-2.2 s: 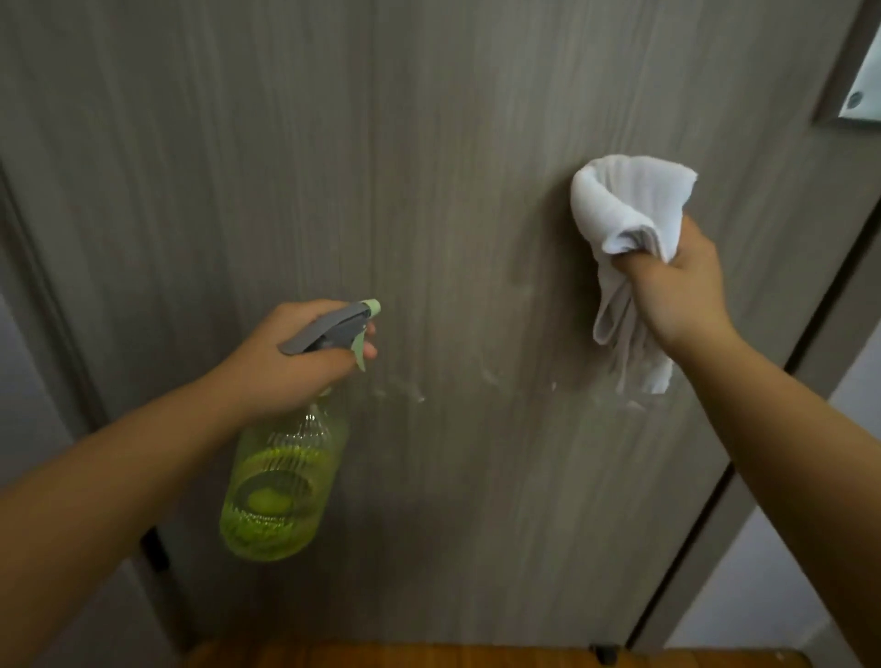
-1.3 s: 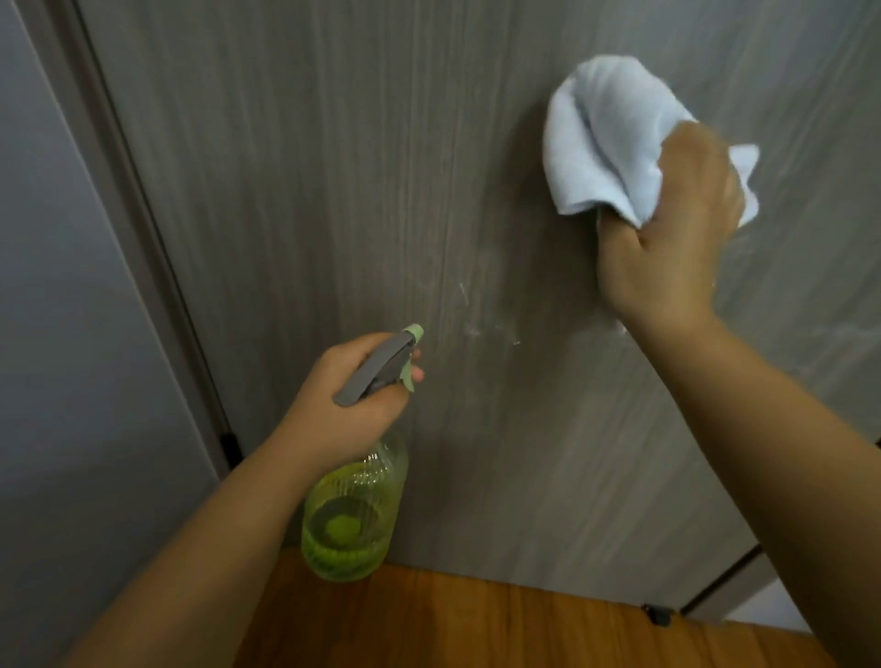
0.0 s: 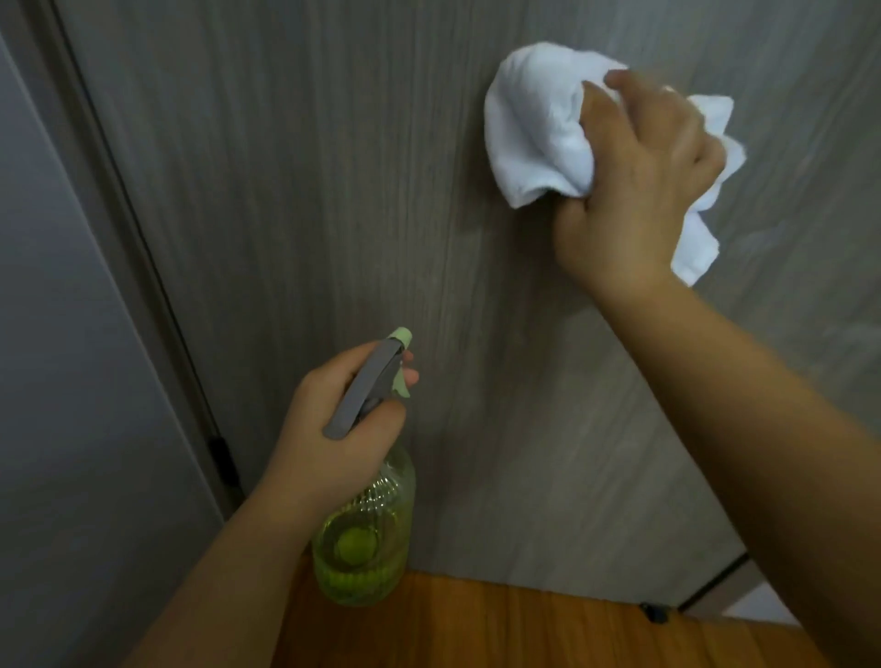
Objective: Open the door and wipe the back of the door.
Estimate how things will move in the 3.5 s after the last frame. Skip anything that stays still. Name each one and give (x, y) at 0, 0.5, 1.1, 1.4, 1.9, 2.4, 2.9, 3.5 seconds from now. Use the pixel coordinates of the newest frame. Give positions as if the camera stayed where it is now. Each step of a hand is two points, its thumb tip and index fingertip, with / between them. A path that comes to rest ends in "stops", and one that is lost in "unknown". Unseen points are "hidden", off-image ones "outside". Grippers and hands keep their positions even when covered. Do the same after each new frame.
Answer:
green spray bottle: (369, 493) (393, 498) (500, 509) (553, 484) (569, 490) (570, 447) (551, 460) (567, 449)
white towel: (592, 145) (557, 388) (605, 399) (845, 332) (864, 315) (792, 231) (654, 382) (686, 312)
left hand: (395, 401)/(421, 361) (427, 406)/(454, 368) (551, 414)/(580, 385) (624, 398)/(644, 377) (636, 398)/(629, 396) (592, 358)/(619, 340) (586, 373)/(598, 363) (592, 364)/(613, 346)
right hand: (574, 176)/(581, 90) (511, 413)/(501, 374) (609, 403)/(589, 381) (846, 338)/(843, 305) (872, 312)/(862, 278) (786, 245)/(777, 222) (606, 393)/(607, 357) (654, 324)/(656, 274)

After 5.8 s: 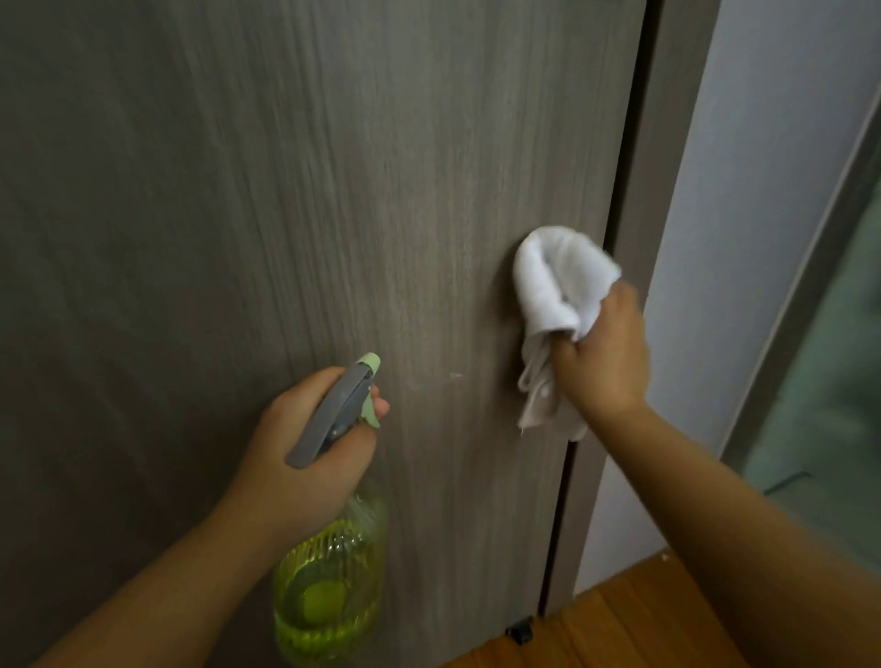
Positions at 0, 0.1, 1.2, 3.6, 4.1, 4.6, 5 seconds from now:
green spray bottle: (335, 534) (331, 528) (275, 579) outside hidden hidden hidden
white towel: (557, 310) (556, 316) (545, 382) hidden outside hidden hidden
left hand: (373, 425)/(389, 394) (369, 421)/(380, 392) (325, 470)/(354, 448) outside outside unknown

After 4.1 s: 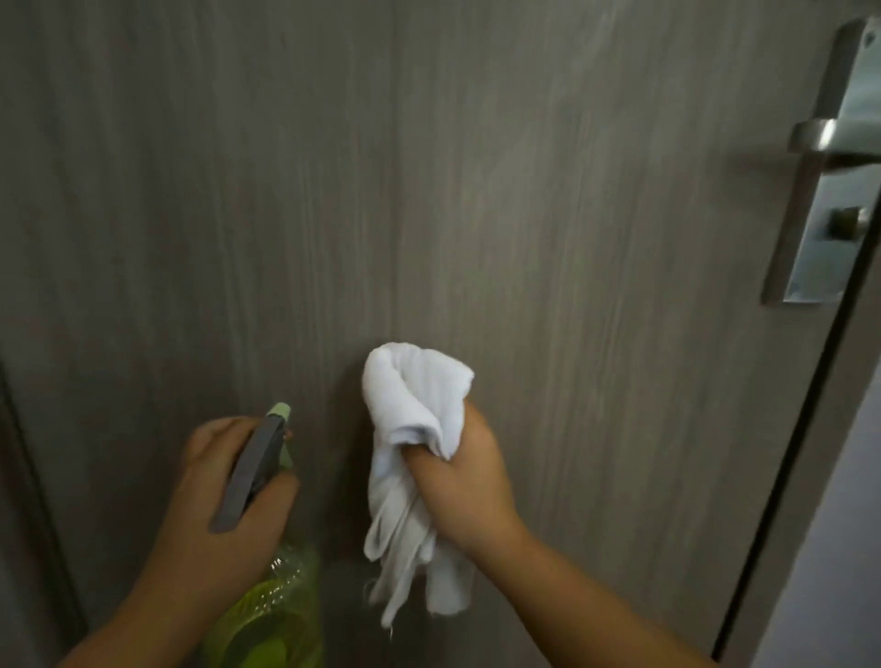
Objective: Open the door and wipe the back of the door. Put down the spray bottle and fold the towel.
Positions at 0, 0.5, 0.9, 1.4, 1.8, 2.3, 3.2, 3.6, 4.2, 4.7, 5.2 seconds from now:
green spray bottle: (268, 572) outside hidden hidden hidden hidden hidden hidden hidden hidden hidden
white towel: (413, 455) (388, 62) hidden hidden hidden hidden hidden hidden hidden hidden hidden
left hand: (306, 464)/(303, 441) (187, 9)/outside unknown
right hand: (404, 417)/(403, 391) (361, 14)/(361, 13) unknown

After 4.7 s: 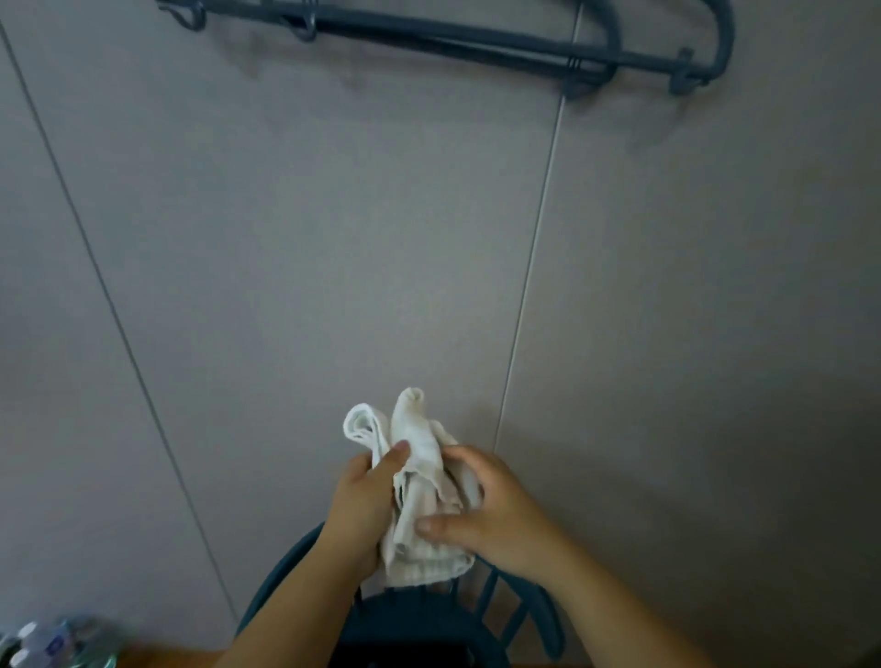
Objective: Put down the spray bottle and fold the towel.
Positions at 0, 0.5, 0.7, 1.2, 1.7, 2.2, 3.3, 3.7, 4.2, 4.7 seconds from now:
white towel: (416, 489) (427, 443) (445, 497) (466, 454) (452, 461) (451, 495) (470, 458) (498, 426) (447, 423) (456, 475)
left hand: (409, 444)/(417, 450) (408, 427)/(441, 458) (393, 401)/(378, 405) (449, 381)/(460, 377) (396, 359)/(405, 340) (312, 395)/(327, 394) (295, 258)/(327, 277) (405, 346)/(410, 349) (368, 363)/(377, 358) (330, 407)/(343, 397)
right hand: (409, 521)/(418, 461) (481, 399)/(476, 404) (499, 360)/(492, 360) (465, 335)/(461, 346) (466, 391)/(454, 413) (512, 351)/(507, 356) (598, 294)/(590, 298) (628, 249)/(603, 269) (504, 417)/(492, 429) (591, 371)/(587, 339)

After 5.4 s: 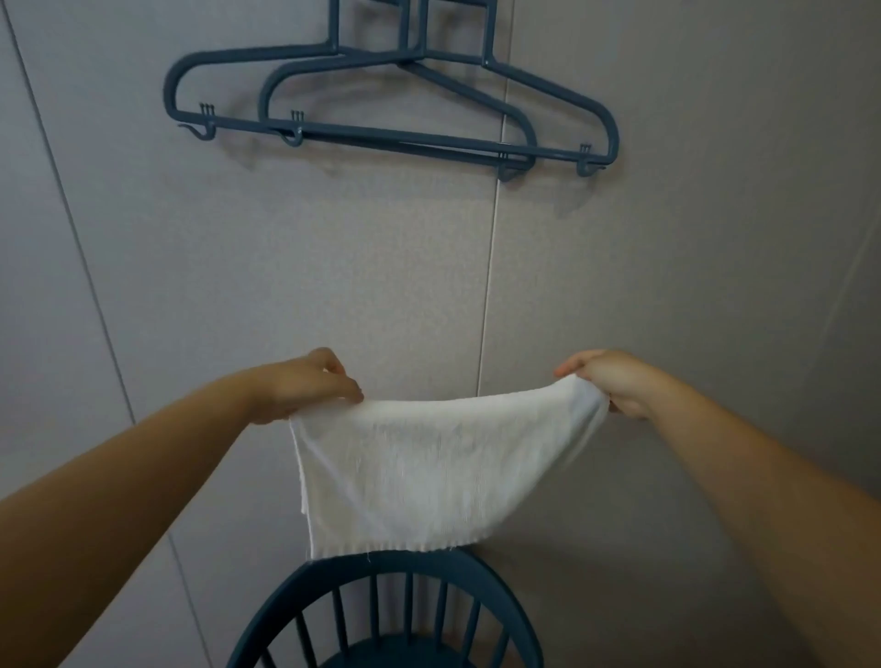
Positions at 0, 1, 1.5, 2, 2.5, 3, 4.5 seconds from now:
white towel: (429, 468) (436, 477) (461, 498) (449, 506) (450, 500) (476, 452) outside
left hand: (361, 398)/(352, 385) (349, 394)/(345, 403) (425, 433)/(425, 431) (427, 432)/(435, 433) (434, 471)/(408, 412) (428, 425)/(424, 412) (413, 646)/(413, 631)
right hand: (574, 382)/(554, 380) (529, 390)/(532, 393) (440, 415)/(443, 422) (431, 414)/(434, 398) (457, 414)/(453, 393) (505, 352)/(508, 339) (486, 642)/(488, 628)

